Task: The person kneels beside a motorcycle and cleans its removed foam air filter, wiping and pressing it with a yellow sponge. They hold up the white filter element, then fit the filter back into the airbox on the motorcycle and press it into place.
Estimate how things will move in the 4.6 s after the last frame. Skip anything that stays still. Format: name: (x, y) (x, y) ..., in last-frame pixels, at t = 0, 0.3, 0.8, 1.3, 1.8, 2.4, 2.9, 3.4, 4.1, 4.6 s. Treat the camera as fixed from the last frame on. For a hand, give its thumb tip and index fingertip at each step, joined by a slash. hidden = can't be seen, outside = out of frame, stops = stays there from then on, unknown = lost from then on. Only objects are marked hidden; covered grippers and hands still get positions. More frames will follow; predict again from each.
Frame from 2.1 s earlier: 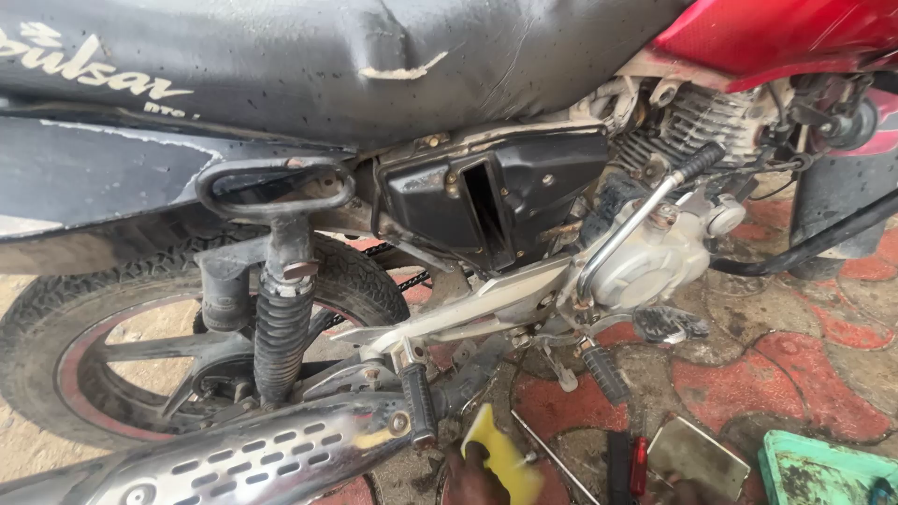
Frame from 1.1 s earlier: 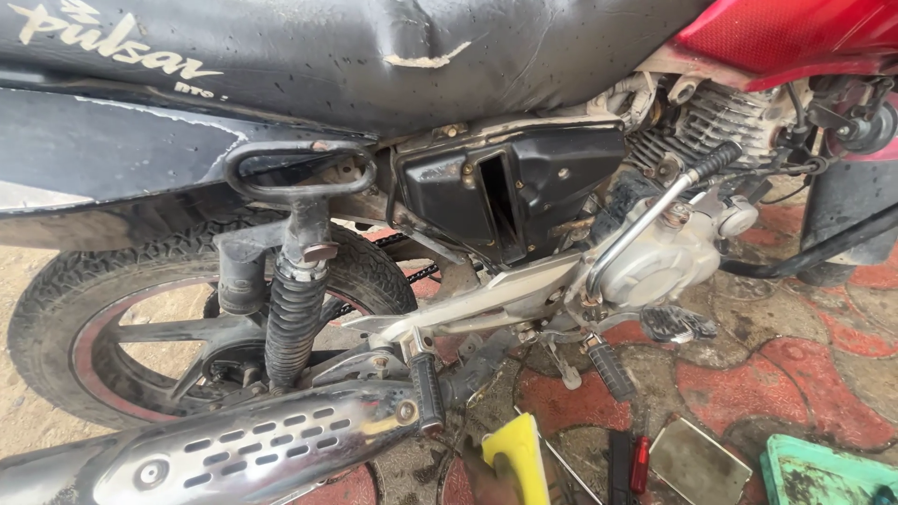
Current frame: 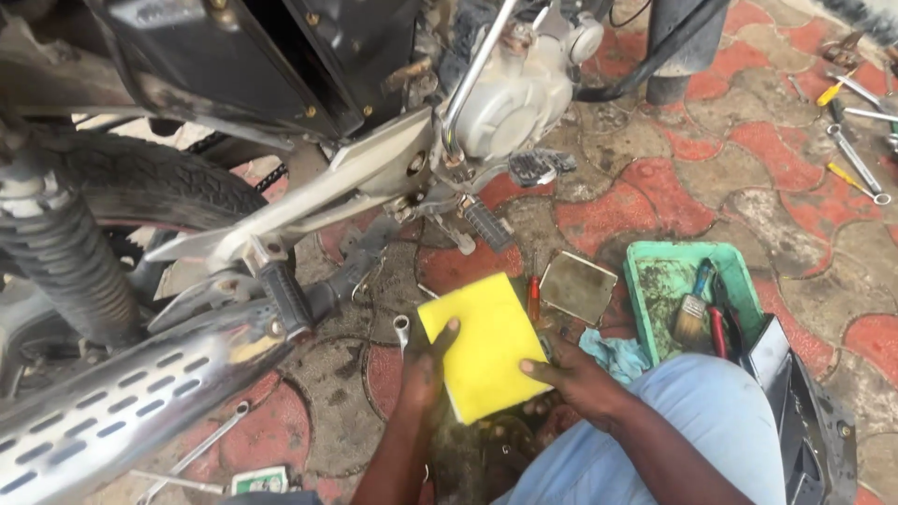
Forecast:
yellow foam sheet: (485, 345) (465, 349) (463, 349) (457, 363) (454, 358) (461, 334) (431, 343) (406, 377) (433, 347) (428, 351)
left hand: (458, 325)/(453, 308) (453, 328)/(441, 310) (438, 327)/(429, 302) (409, 313)/(412, 304) (424, 313)/(392, 323) (440, 303)/(423, 277) (424, 319)/(407, 300) (379, 326)/(393, 342) (389, 307)/(390, 316) (381, 312)/(381, 311)
right hand: (521, 366)/(519, 344) (494, 370)/(504, 332) (493, 348)/(487, 329) (479, 377)/(490, 332) (476, 345)/(472, 331) (499, 327)/(478, 331) (473, 347)/(479, 341) (447, 372)/(447, 357) (460, 387)/(464, 348) (452, 392)/(457, 357)

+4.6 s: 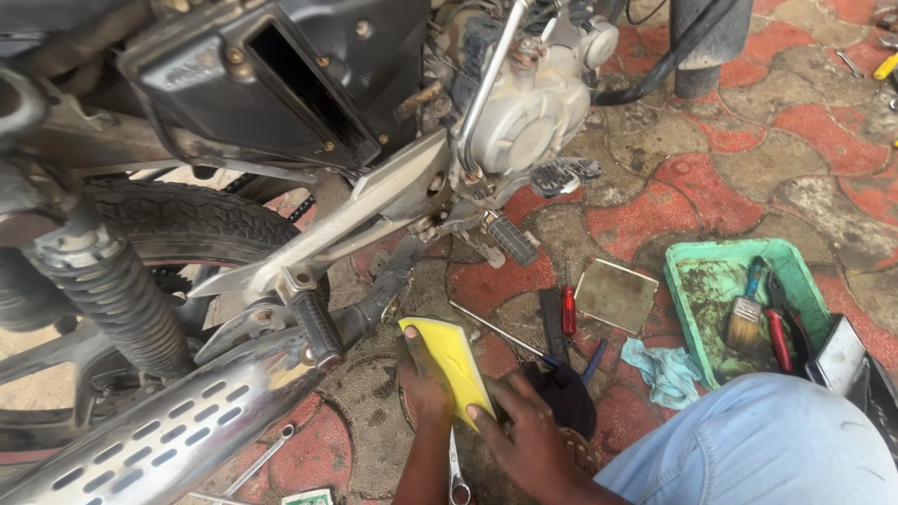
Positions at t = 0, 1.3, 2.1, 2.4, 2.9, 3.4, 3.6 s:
yellow foam sheet: (452, 370) (475, 376) (429, 367) (452, 369) (460, 378) (464, 374) (484, 384)
black plastic grid frame: hidden hidden (496, 380) (486, 380) (463, 379) (466, 374) (491, 375)
left hand: (405, 332)/(406, 330) (451, 339)/(422, 340) (444, 386)/(414, 375) (466, 369)/(436, 369) (464, 368)/(460, 366) (466, 375)/(444, 366) (467, 354)/(470, 356)
right hand: (476, 412)/(479, 376) (502, 375)/(503, 379) (511, 396)/(512, 388) (472, 410)/(478, 410) (470, 428)/(464, 416) (472, 422)/(470, 405) (481, 407)/(482, 397)

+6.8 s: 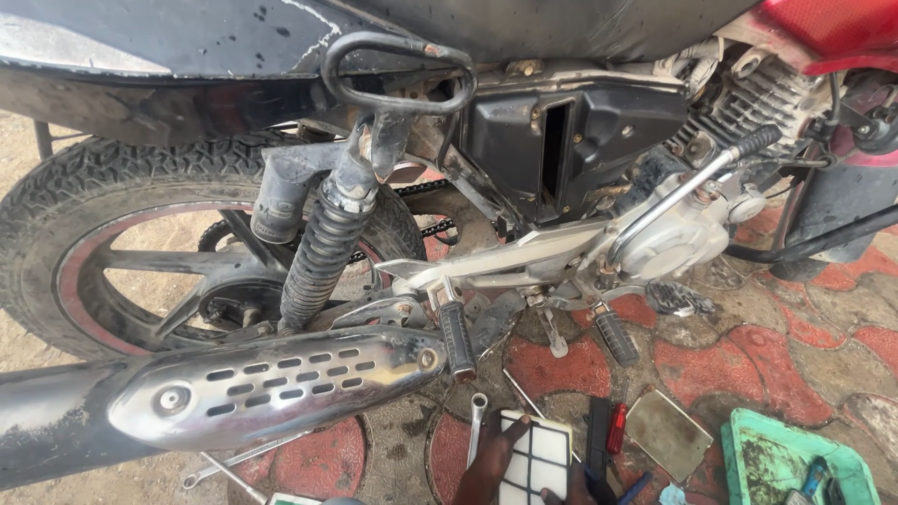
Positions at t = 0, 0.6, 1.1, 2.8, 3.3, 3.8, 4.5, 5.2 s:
yellow foam sheet: hidden (532, 461) (533, 452) (505, 433) (546, 435) (592, 437) (609, 470) (609, 475)
white foam filter pad: (535, 460) (518, 458) hidden (503, 449) hidden hidden hidden hidden
left hand: (525, 418)/(516, 415) (527, 440)/(523, 433) (521, 445)/(527, 440) (462, 403)/(448, 409) (528, 433)/(528, 417) (592, 433)/(580, 403) unknown

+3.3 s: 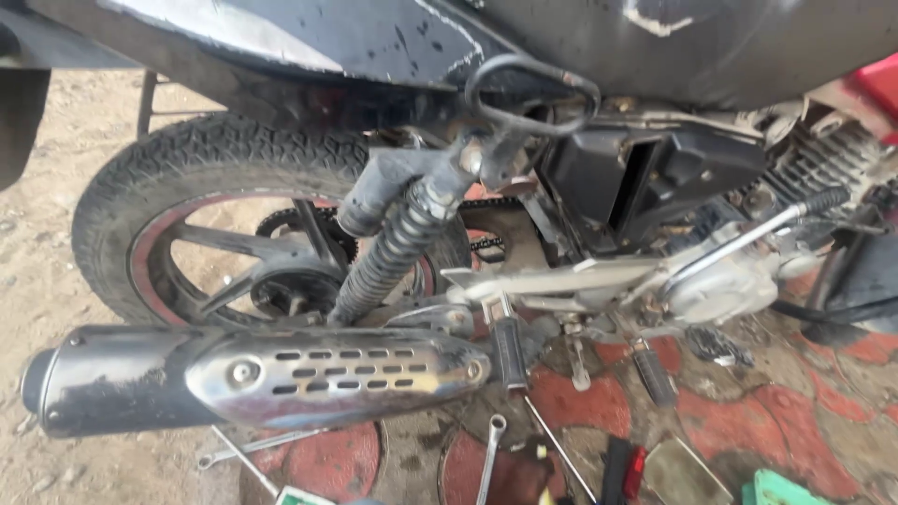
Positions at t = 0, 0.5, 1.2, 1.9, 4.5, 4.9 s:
yellow foam sheet: (559, 452) (607, 461) (622, 496) (619, 501) (613, 476) (597, 462)
left hand: (540, 447)/(542, 431) (607, 456)/(598, 425) unknown

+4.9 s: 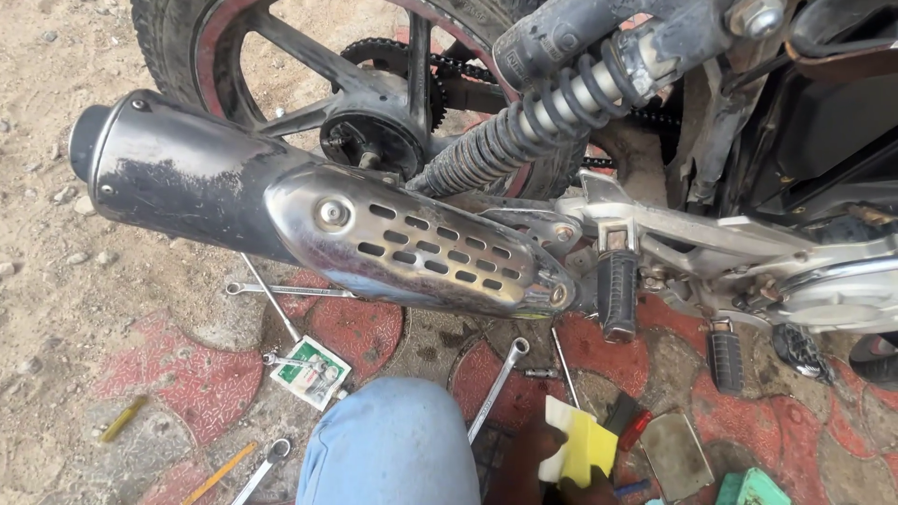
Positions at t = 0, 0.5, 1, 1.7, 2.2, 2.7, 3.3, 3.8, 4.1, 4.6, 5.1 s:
yellow foam sheet: (588, 449) (589, 447) (615, 444) (638, 442) (659, 415) (619, 495) (577, 486) (587, 484) (589, 478) (600, 487) (621, 468)
white foam filter pad: (560, 438) (566, 426) (549, 448) (556, 453) (561, 467) (590, 387) (588, 377) (576, 378) (596, 374) (580, 376) (597, 379)
left hand: (558, 430)/(540, 421) (544, 443)/(530, 428) (533, 438)/(526, 420) (540, 442)/(518, 416) (547, 473)/(530, 446) (570, 434)/(558, 415) (580, 420)/(572, 394) (575, 417)/(564, 400) (592, 414)/(574, 395) (563, 387)/(566, 387) (580, 393)/(582, 389)
right hand: (569, 477)/(582, 464) (556, 476)/(572, 454) (634, 465)/(647, 448) (684, 458)/(686, 441) (699, 464)/(700, 446) (588, 486)/(602, 482) (557, 482)/(569, 490) (564, 489)/(580, 499) (598, 448)/(611, 454) (576, 475)/(595, 451) (628, 468)/(664, 452)

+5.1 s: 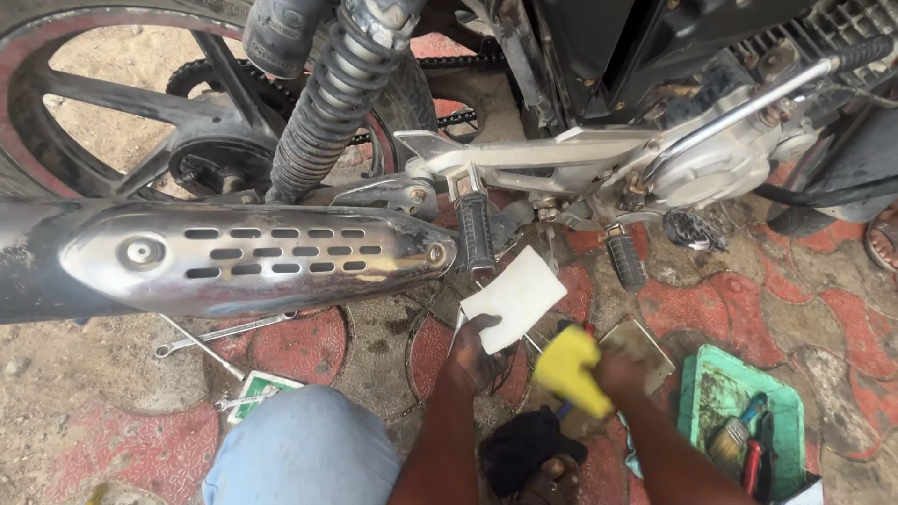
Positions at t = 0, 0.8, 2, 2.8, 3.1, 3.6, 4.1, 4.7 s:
yellow foam sheet: (574, 370) (551, 401) (564, 450) stops
white foam filter pad: (512, 300) (532, 299) (508, 317) (603, 334) (594, 355) (571, 353) (587, 359) (585, 365)
black plastic grid frame: hidden hidden (565, 378) (633, 378) (611, 357) (576, 356) (588, 360) (585, 365)
left hand: (497, 319)/(505, 314) (514, 318)/(522, 314) (492, 324)/(491, 318) (580, 318)/(568, 291) (584, 310)/(566, 314) (578, 318)/(545, 313) (598, 317)/(571, 316) (573, 301)/(544, 304)
right hand: (582, 368)/(610, 342) (560, 401)/(557, 386) (602, 357)/(602, 357) (686, 363)/(671, 357) (675, 350)/(663, 341) (621, 346)/(629, 329) (607, 357)/(608, 328) (627, 335)/(614, 329)

